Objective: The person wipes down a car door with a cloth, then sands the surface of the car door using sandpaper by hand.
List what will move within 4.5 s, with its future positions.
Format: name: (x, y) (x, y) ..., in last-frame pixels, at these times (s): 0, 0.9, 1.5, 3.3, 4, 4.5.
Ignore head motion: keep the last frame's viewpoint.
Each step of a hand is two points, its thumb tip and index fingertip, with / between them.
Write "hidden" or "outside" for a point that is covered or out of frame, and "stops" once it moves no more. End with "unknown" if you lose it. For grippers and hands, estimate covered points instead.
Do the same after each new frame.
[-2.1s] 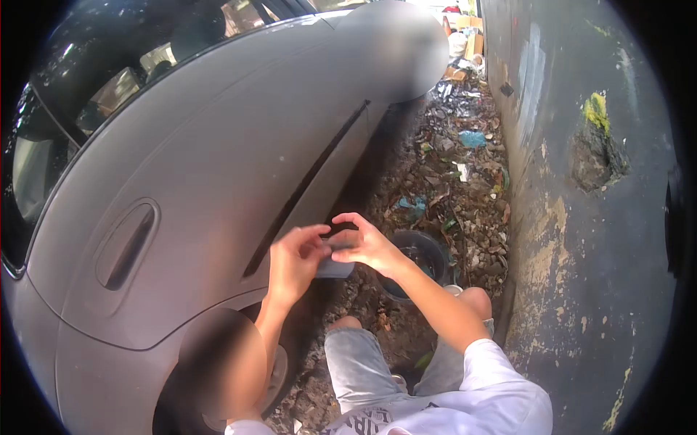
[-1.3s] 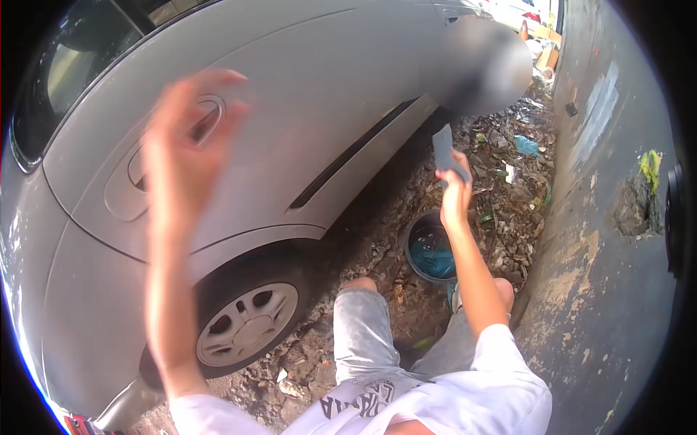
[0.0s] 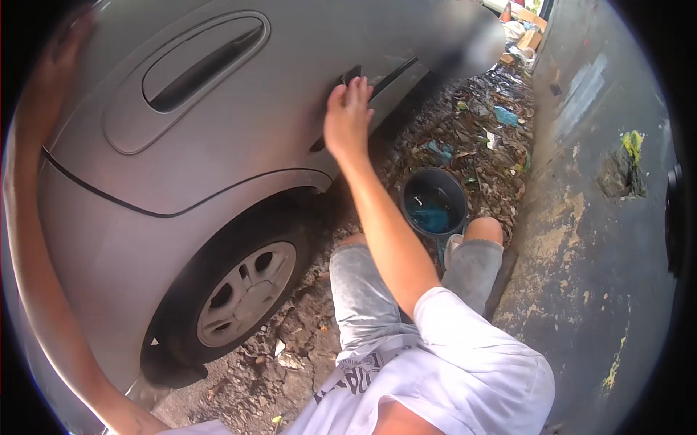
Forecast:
dark gray folded sandpaper: (350, 79) (316, 124) (404, 49) (344, 92) (388, 57) (382, 64)
right hand: (333, 87)/(359, 77) (305, 137)/(337, 108) (385, 46)/(399, 52) (321, 113)/(352, 89) (378, 56)/(396, 53) (371, 72)/(393, 61)

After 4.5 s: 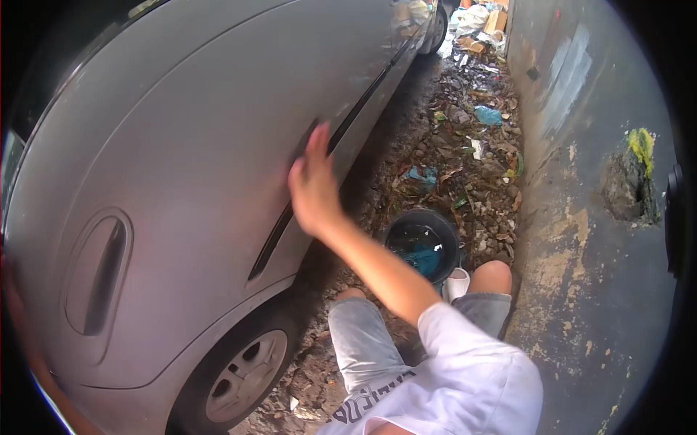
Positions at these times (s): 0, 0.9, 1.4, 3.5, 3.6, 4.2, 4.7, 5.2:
dark gray folded sandpaper: (308, 139) (303, 57) (228, 44) hidden (141, 371) (189, 184) (214, 205) (227, 278)
right hand: (295, 159)/(324, 127) (294, 70)/(314, 39) (214, 58)/(250, 18) unknown

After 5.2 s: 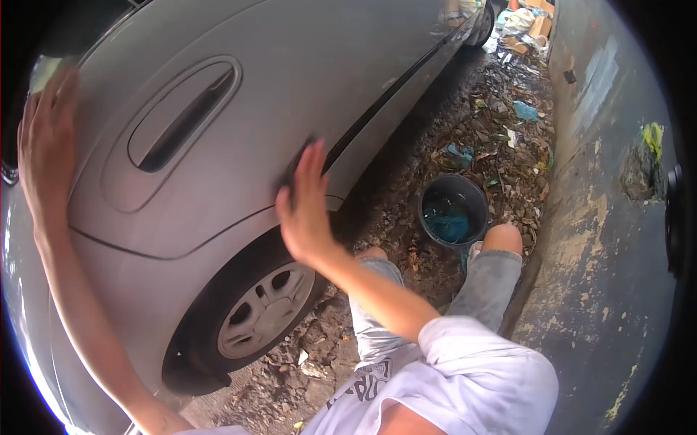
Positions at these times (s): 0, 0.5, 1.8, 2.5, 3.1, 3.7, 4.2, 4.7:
dark gray folded sandpaper: (297, 164) (348, 101) outside (392, 2) (340, 32) outside outside (430, 51)
left hand: (49, 116)/(61, 72) (239, 68)/(257, 24) outside outside outside outside outside outside
right hand: (294, 166)/(329, 128) (333, 113)/(361, 88) outside outside/(399, 6) (351, 25)/(377, 48) outside outside (420, 45)/(427, 60)

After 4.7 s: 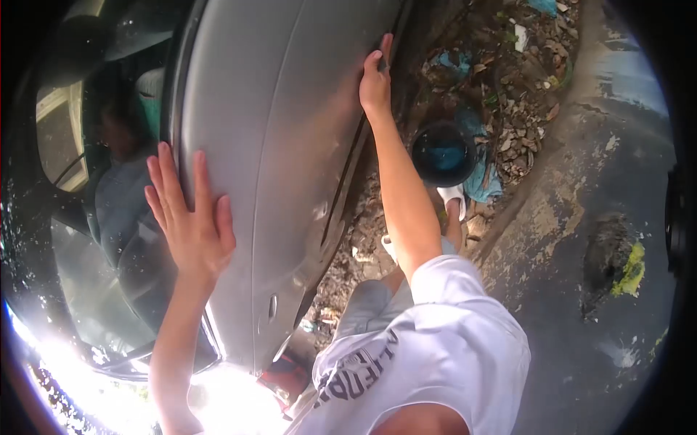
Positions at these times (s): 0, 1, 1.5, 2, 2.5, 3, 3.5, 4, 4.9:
dark gray folded sandpaper: (382, 61) (304, 71) (282, 180) (313, 161) outside (380, 32) (278, 74) (233, 268) (236, 351)
left hand: (217, 194)/(197, 149) (217, 198)/(194, 160) (215, 196)/(193, 154) (221, 203)/(198, 157) (223, 201)/(198, 154) (223, 200)/(196, 154) (212, 198)/(196, 154) (198, 227)/(175, 182) (133, 404)/(115, 407)
right hand: (365, 75)/(381, 65) (275, 121)/(309, 70) (262, 206)/(286, 162) (300, 178)/(322, 141) outside (368, 26)/(389, 17) (254, 105)/(290, 46) (222, 284)/(222, 253) (223, 348)/(222, 337)

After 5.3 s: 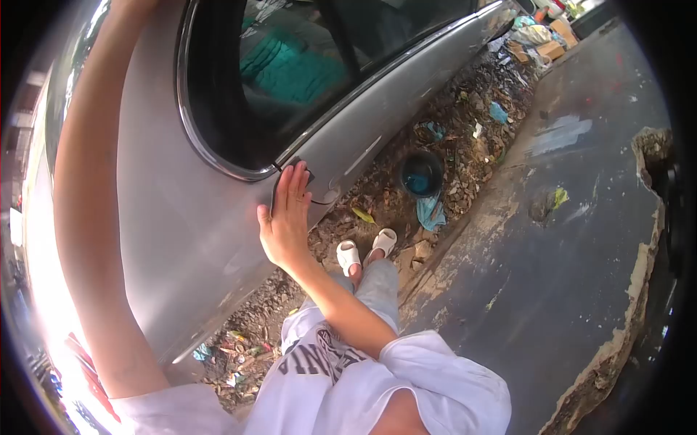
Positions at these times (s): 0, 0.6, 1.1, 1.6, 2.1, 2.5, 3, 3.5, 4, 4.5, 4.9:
dark gray folded sandpaper: (292, 185) (381, 136) (341, 167) (326, 198) (364, 170) (375, 160) (371, 155) (339, 191) (360, 170) (401, 120) (443, 80)
right hand: (266, 195)/(297, 160) (337, 160)/(363, 144) (322, 173)/(351, 154) (314, 202)/(335, 185) (366, 165)/(368, 162) (378, 153)/(381, 152) (360, 157)/(378, 147) (325, 190)/(348, 178) (354, 159)/(373, 151) (385, 124)/(409, 113) (430, 75)/(445, 68)

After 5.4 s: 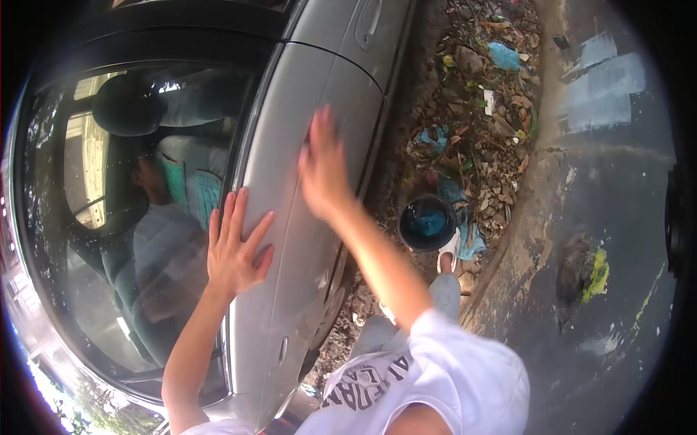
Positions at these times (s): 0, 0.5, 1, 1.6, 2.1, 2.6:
dark gray folded sandpaper: (313, 137) (297, 160) (282, 184) (300, 78) (283, 191) (294, 126)

